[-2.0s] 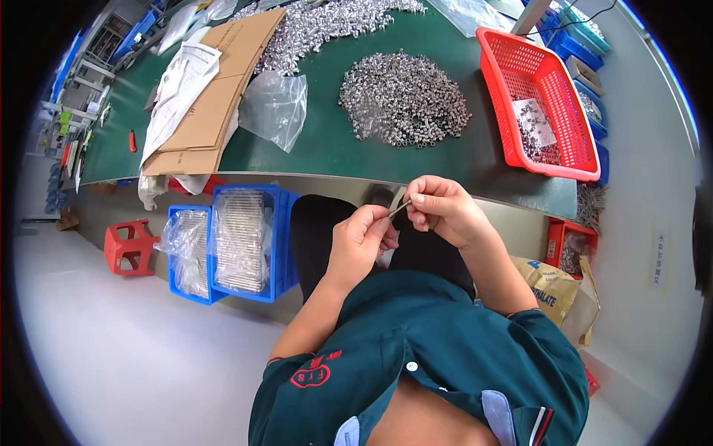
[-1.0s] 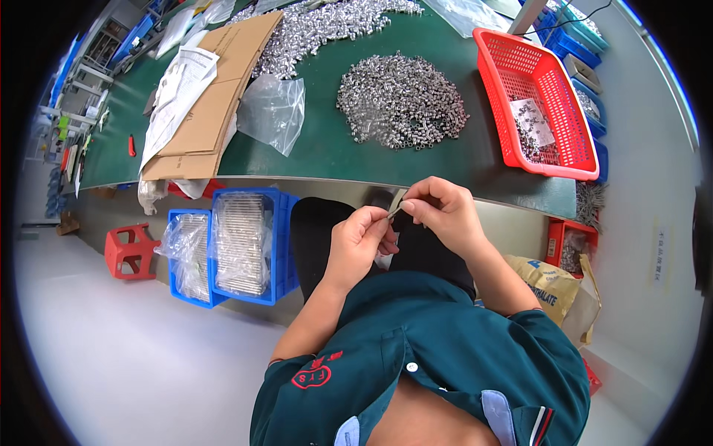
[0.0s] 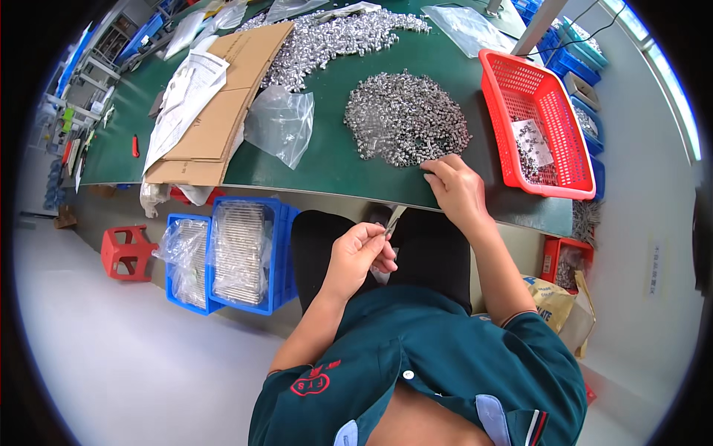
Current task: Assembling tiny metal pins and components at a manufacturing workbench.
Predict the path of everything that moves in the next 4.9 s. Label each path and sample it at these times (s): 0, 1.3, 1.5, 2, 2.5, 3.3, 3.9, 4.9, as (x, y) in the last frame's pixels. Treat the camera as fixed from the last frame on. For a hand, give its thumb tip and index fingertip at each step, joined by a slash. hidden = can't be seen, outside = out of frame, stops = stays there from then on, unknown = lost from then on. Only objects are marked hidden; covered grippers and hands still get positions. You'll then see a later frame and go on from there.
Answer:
right hand: (432, 176)/(428, 167) (411, 225)/(407, 221) (406, 239)/(401, 230) (436, 175)/(431, 167) (435, 181)/(437, 174) (407, 231)/(407, 222) (435, 178)/(431, 167) (409, 219)/(408, 215)

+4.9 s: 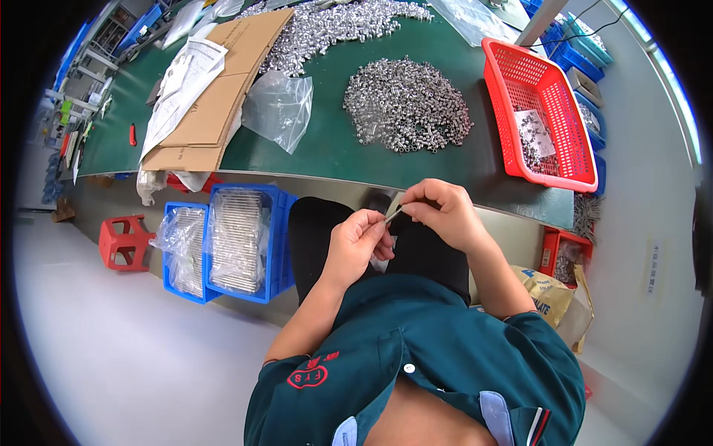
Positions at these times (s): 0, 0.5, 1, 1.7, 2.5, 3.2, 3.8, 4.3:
thin metal rod: (392, 215) (394, 214) (392, 214) (393, 214) (413, 218) (431, 198) (441, 197) (530, 126)
left hand: (381, 223)/(388, 225) (382, 222)/(389, 224) (380, 223)/(386, 224) (381, 222)/(388, 224) (403, 224)/(408, 227) (418, 203)/(420, 208) (426, 202)/(431, 206) (528, 127)/(524, 138)
right hand: (408, 205)/(407, 201) (430, 193)/(426, 177) (443, 167)/(440, 157) (407, 205)/(404, 202) (433, 213)/(434, 207) (451, 195)/(456, 184) (459, 199)/(455, 181) (536, 141)/(537, 126)

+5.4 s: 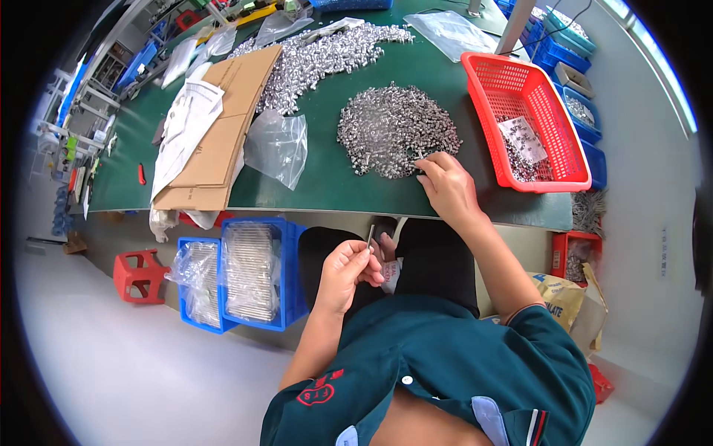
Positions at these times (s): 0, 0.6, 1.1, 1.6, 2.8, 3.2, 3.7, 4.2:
thin metal rod: (370, 236) (378, 232) (379, 233) hidden (387, 229) (390, 236) stops
right hand: (424, 177)/(421, 164) (419, 187)/(416, 178) (415, 188)/(414, 176) (414, 190)/(415, 182) (409, 204)/(410, 200) (401, 227)/(401, 222) (426, 188)/(425, 180) (422, 193)/(425, 188)

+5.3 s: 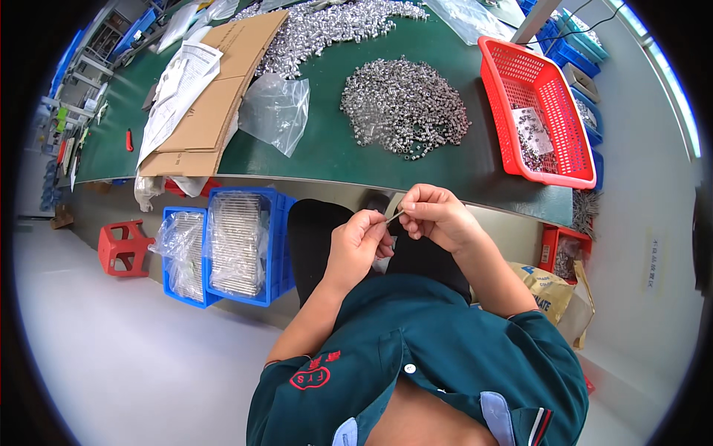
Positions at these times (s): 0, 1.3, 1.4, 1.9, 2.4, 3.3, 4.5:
right hand: (409, 203)/(407, 207) (422, 173)/(426, 166) (422, 172)/(426, 165) (410, 196)/(410, 199) (409, 203)/(408, 206) (405, 212)/(404, 206) (416, 163)/(412, 155)

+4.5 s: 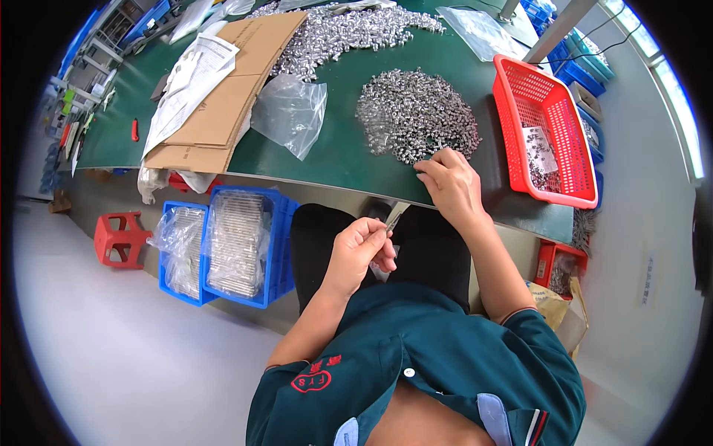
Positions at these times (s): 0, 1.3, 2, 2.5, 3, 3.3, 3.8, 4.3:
thin metal rod: (392, 223) (401, 223) (398, 222) (394, 221) (401, 222) (405, 227) (406, 234) (405, 238)
left hand: (383, 231)/(388, 234) (388, 231)/(393, 234) (387, 232)/(393, 235) (383, 229)/(388, 232) (389, 229)/(394, 232) (390, 233)/(395, 236) stops
right hand: (426, 175)/(423, 167) (418, 220)/(420, 212) (429, 206)/(426, 196) (435, 175)/(435, 169) (420, 217)/(416, 210) (421, 223)/(421, 216) (423, 235)/(424, 225) (419, 236)/(418, 228)

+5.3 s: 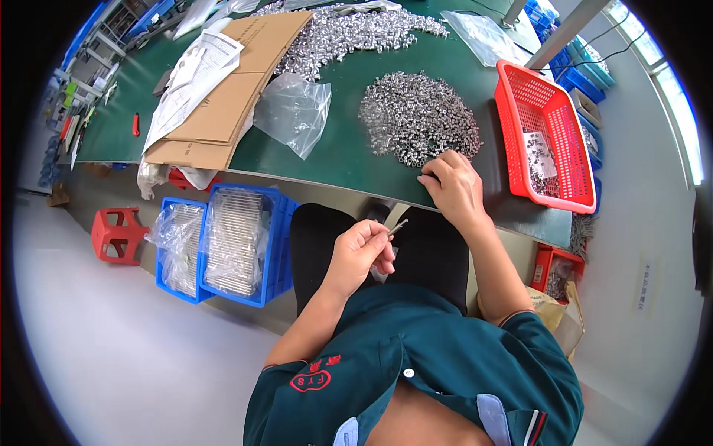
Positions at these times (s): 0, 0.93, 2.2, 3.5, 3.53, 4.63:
thin metal rod: hidden (405, 230) hidden (410, 226) (409, 226) (535, 163)
right hand: (427, 177)/(431, 172) (421, 228)/(423, 219) (440, 179)/(442, 173) (428, 223)/(425, 217) (427, 225)/(425, 219) (546, 167)/(548, 158)

